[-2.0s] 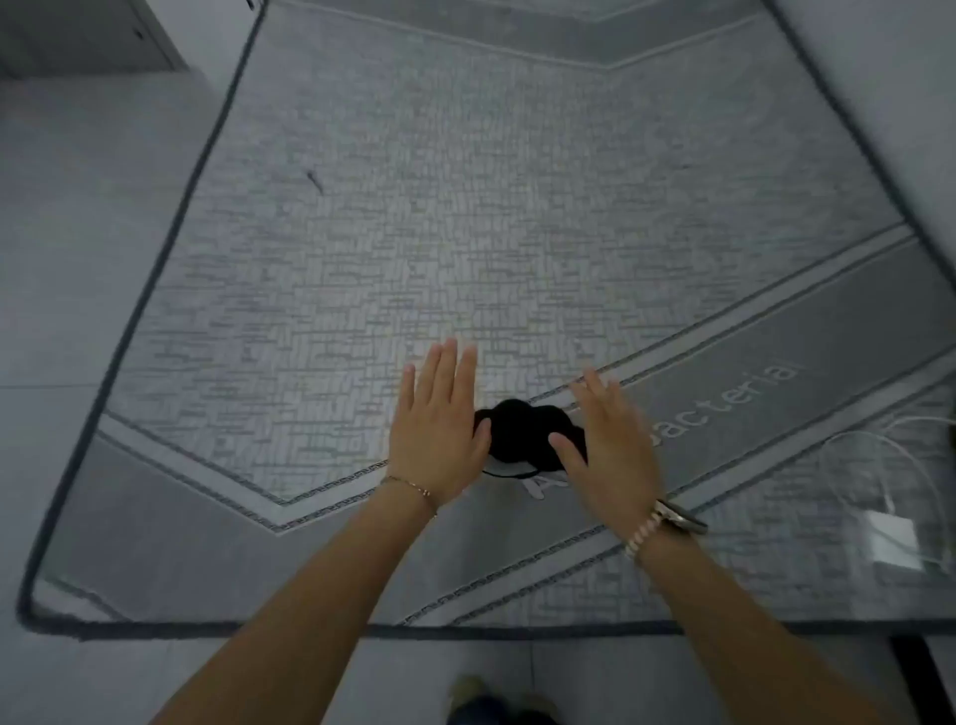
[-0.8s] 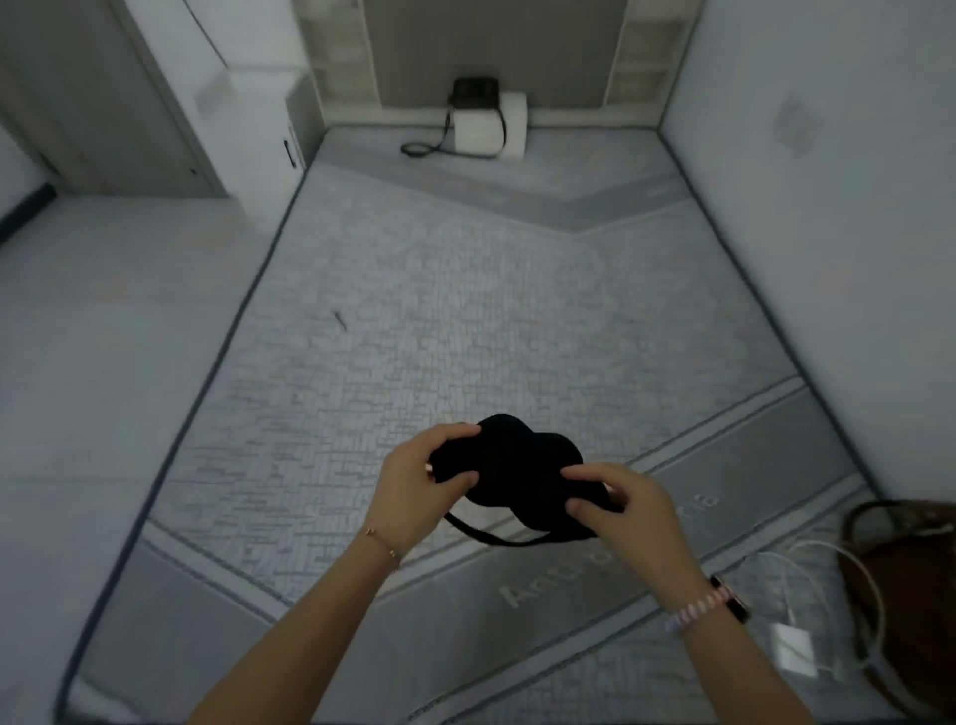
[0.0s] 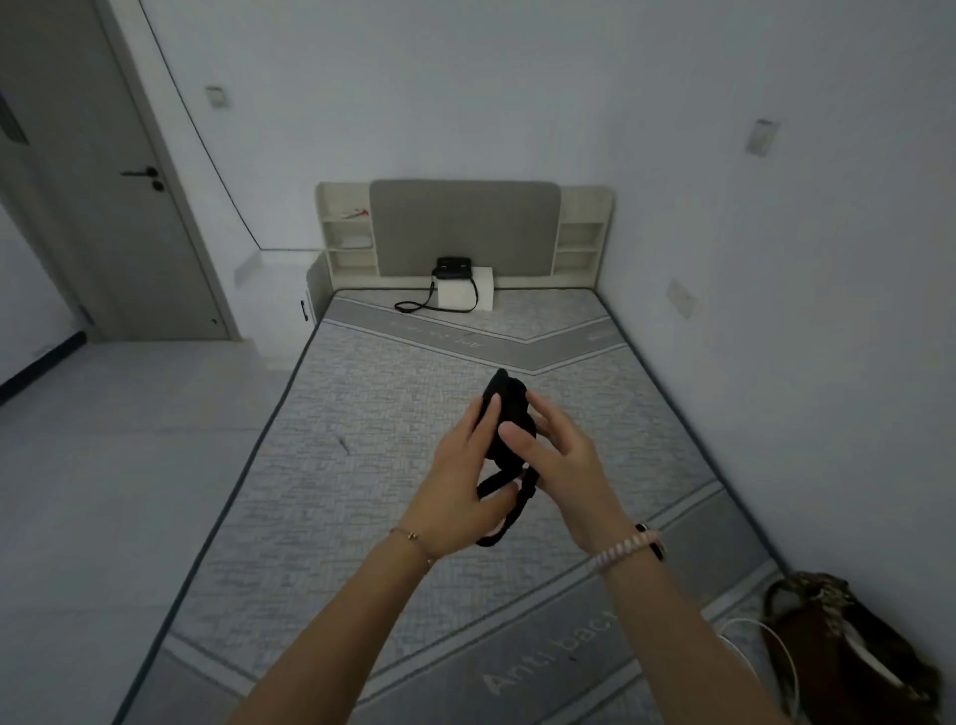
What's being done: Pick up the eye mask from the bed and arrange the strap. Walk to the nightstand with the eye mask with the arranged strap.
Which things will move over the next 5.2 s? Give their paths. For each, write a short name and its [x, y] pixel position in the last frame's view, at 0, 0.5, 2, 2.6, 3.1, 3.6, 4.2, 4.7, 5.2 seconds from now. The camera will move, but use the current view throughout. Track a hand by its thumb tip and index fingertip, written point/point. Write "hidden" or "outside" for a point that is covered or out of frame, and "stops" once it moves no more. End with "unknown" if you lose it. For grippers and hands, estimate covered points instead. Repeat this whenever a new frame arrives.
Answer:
black eye mask: [505, 423] [508, 427] [470, 441] [484, 449] [509, 464] [515, 453] [515, 426] [384, 451] outside
left hand: [523, 478]/[507, 393] [505, 444]/[512, 405] [468, 456]/[473, 413] [477, 467]/[481, 408] [505, 489]/[504, 426] [506, 449]/[525, 405] [497, 461]/[489, 390] [375, 495]/[352, 419] outside
right hand: [501, 426]/[517, 390] [528, 443]/[548, 385] [518, 445]/[543, 407] [508, 449]/[514, 408] [504, 467]/[509, 426] [522, 447]/[531, 378] [541, 459]/[537, 411] [416, 479]/[413, 427] outside

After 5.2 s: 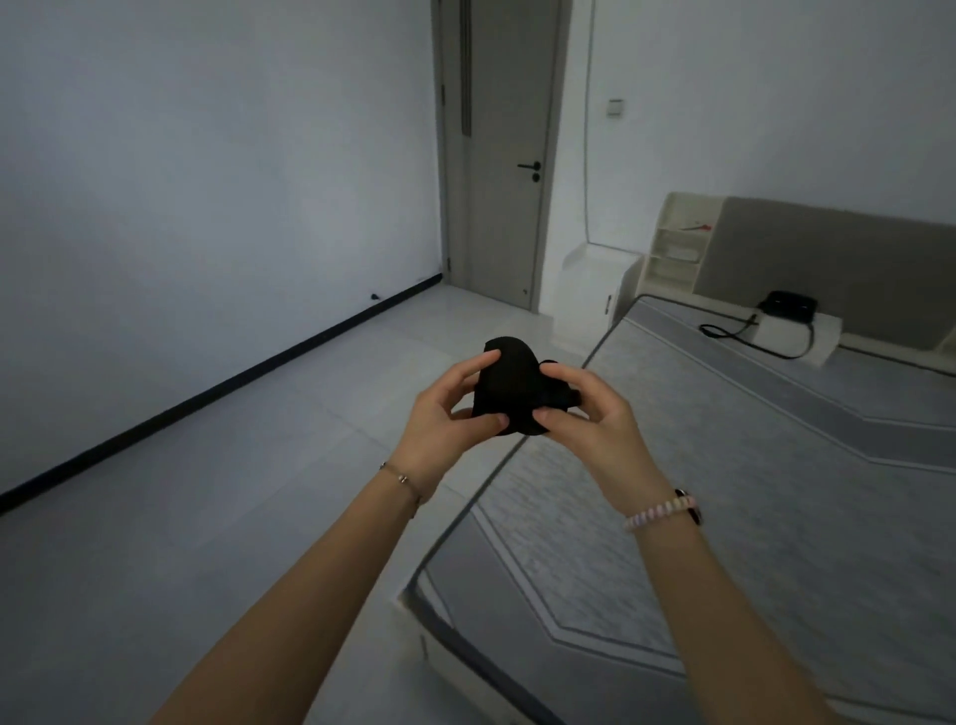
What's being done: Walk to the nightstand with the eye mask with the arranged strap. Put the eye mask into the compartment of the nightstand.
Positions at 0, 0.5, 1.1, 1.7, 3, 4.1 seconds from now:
black eye mask: [518, 387] [293, 325] [331, 231] [444, 199] [628, 176] [692, 234]
left hand: [503, 422]/[501, 358] [279, 352]/[275, 301] [321, 246]/[321, 212] [436, 209]/[441, 184] [619, 184]/[629, 172] [685, 235]/[684, 246]
right hand: [539, 414]/[542, 373] [314, 347]/[316, 315] [342, 247]/[346, 228] [448, 211]/[456, 198] [627, 182]/[633, 172] [689, 237]/[697, 235]

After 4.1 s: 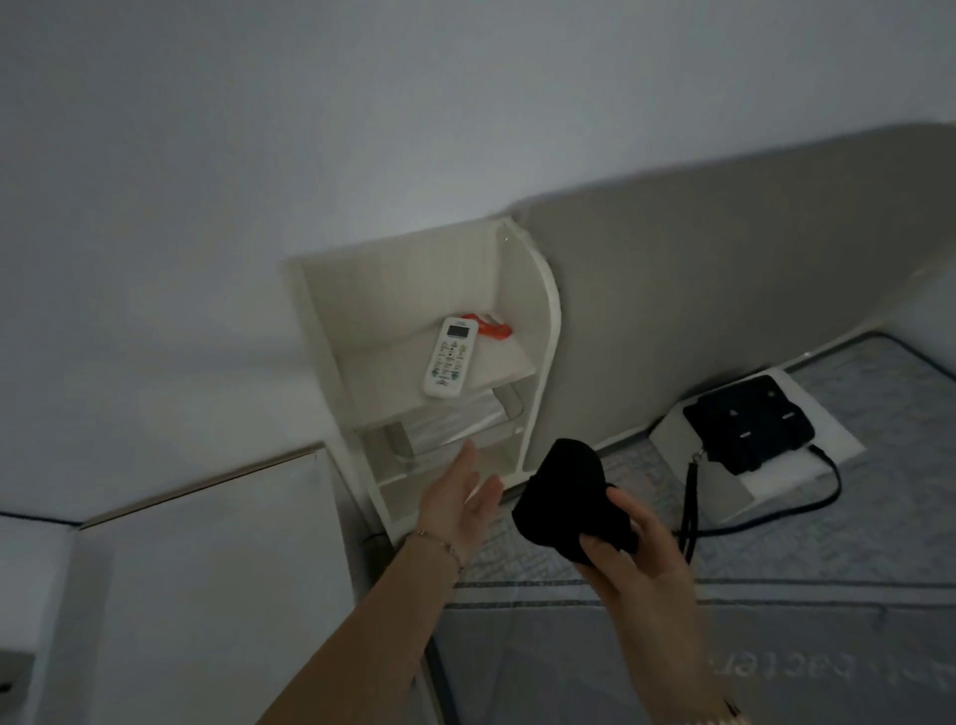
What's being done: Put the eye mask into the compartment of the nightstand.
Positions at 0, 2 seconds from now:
black eye mask: [571, 502] [444, 439]
clear plastic tray: [453, 423] [444, 454]
left hand: [481, 444]/[478, 451] [472, 491]/[471, 475]
right hand: [584, 537]/[599, 497] [479, 427]/[480, 432]

